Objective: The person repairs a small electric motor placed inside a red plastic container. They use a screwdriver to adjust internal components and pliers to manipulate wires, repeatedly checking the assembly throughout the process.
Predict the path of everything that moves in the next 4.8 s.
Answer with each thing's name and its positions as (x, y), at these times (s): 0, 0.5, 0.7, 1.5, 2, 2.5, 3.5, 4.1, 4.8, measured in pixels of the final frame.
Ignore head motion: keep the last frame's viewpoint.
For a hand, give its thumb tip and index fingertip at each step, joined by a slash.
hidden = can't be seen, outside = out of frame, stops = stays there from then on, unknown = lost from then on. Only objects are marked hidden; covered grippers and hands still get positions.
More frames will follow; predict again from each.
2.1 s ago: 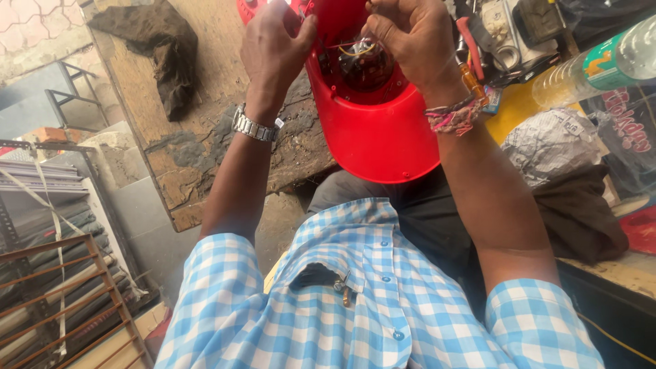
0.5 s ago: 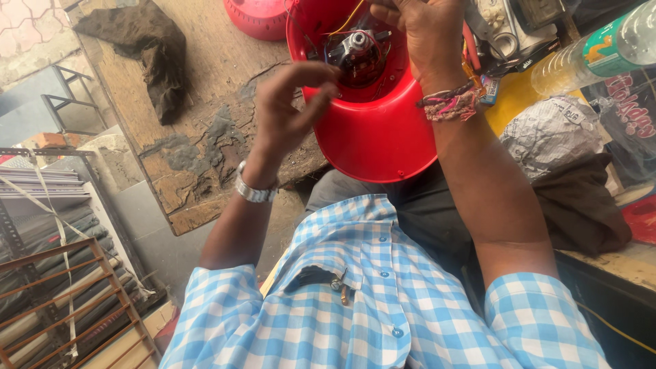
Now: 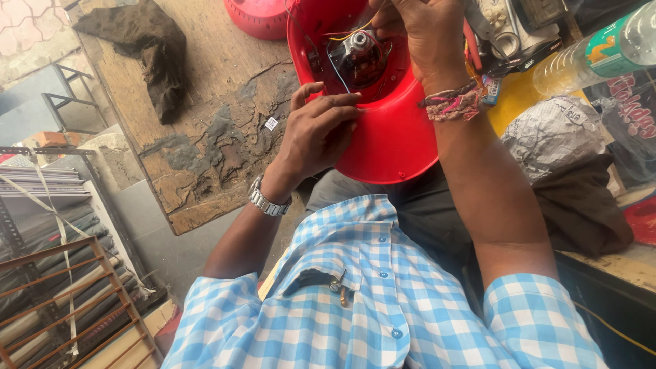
bunch of thin coloured motor wires: (353, 31) (351, 24) (350, 23) (341, 48) (327, 46) (333, 49) (336, 53) (334, 49) (321, 52)
left hand: (352, 124)/(360, 113) (347, 123)/(357, 111) (347, 120)/(356, 109) (314, 72)/(307, 50) (314, 51)/(314, 38) (316, 46)/(316, 41) (318, 46)/(319, 43) (294, 46)/(284, 23) (300, 61)/(290, 32)
right hand: outside outside outside (346, 31)/(348, 15) (331, 51)/(332, 37) (334, 42)/(338, 35) (334, 49)/(341, 42) (338, 35)/(342, 28) (320, 38)/(325, 36)

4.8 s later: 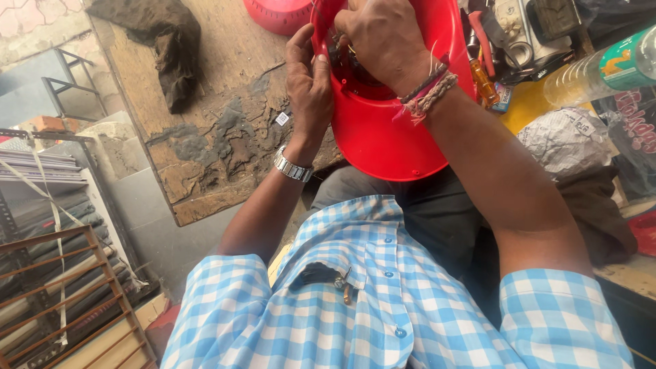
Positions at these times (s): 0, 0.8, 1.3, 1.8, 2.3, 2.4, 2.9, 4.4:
bunch of thin coloured motor wires: (343, 47) (348, 46) (346, 41) (345, 36) (344, 31) (334, 33) (340, 38) (343, 47)
left hand: (321, 55)/(312, 25) (321, 56)/(313, 25) (321, 56)/(312, 26) (321, 54)/(303, 22) (319, 52)/(313, 23) (321, 52)/(320, 28) (321, 53)/(314, 26) (334, 61)/(330, 37)
right hand: (344, 33)/(349, 31) (348, 29)/(353, 30) (339, 36)/(352, 35) (337, 40)/(345, 33) (342, 35)/(342, 3) (333, 35)/(334, 11) (349, 48)/(364, 52) (350, 53)/(355, 46)

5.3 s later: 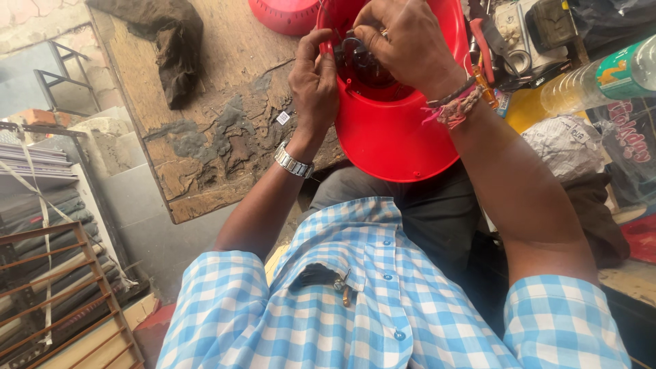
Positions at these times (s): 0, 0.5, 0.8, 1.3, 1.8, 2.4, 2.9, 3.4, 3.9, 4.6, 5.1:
left hand: (329, 52)/(331, 33) (325, 51)/(324, 28) (324, 51)/(319, 24) (324, 51)/(314, 20) (324, 51)/(312, 21) (320, 53)/(303, 23) (321, 51)/(304, 21) (320, 51)/(303, 21) (320, 52)/(303, 22) (321, 52)/(307, 22) (321, 49)/(304, 17)
right hand: (360, 31)/(365, 27) (358, 52)/(363, 48) (352, 52)/(356, 49) (352, 57)/(361, 56) (351, 52)/(363, 58) (335, 46)/(351, 50) (356, 57)/(368, 60) (352, 66)/(360, 65) (351, 62)/(363, 63) (346, 60)/(362, 70) (360, 54)/(368, 58)

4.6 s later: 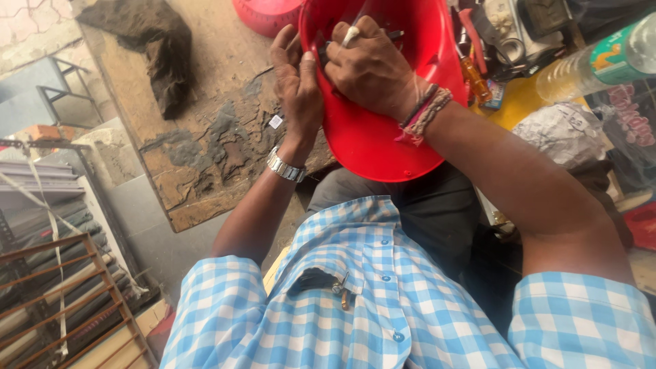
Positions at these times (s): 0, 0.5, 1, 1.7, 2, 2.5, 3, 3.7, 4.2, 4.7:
bunch of thin coloured motor wires: (333, 40) (334, 39) (333, 41) (346, 42) stops
right hand: (331, 63)/(347, 71) (344, 56)/(353, 59) (341, 63)/(351, 65) (351, 76)/(355, 64) (344, 61)/(343, 61) (341, 71)/(357, 70) (340, 67)/(354, 69) stops

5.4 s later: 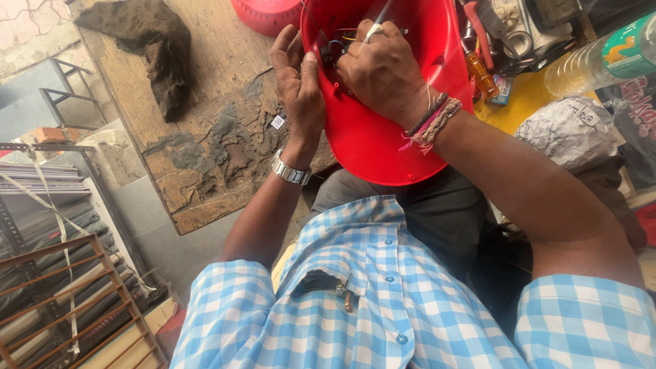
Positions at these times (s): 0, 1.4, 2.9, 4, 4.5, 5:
left hand: (308, 55)/(291, 25) (314, 51)/(298, 19) (313, 43)/(297, 11) stops
right hand: (339, 64)/(358, 72) (333, 44)/(337, 41) (339, 44)/(341, 35) (340, 52)/(346, 41) (356, 10)/(356, 3) (351, 29)/(352, 25)

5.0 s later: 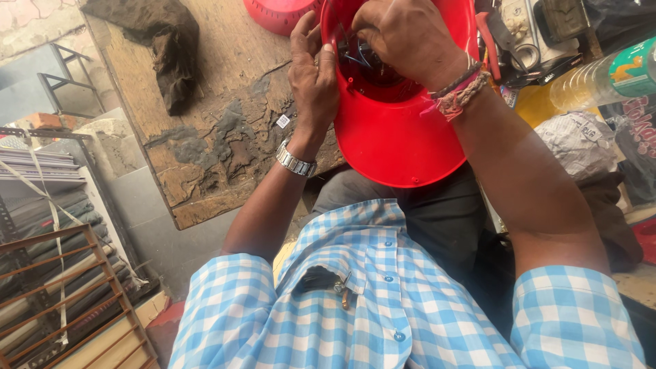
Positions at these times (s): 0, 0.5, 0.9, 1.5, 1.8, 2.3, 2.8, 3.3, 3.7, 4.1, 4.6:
bunch of thin coloured motor wires: (359, 52) (357, 53) (361, 50) (361, 50) (354, 54) (362, 39) stops
right hand: (361, 33)/(362, 29) (360, 36)/(362, 27) (362, 31)/(368, 26) (358, 36)/(361, 29) (361, 52)/(365, 48) (356, 61)/(376, 70) (357, 58)/(376, 69) (355, 61)/(374, 67) (360, 60)/(372, 67) (358, 60)/(369, 65) (356, 66)/(367, 67)

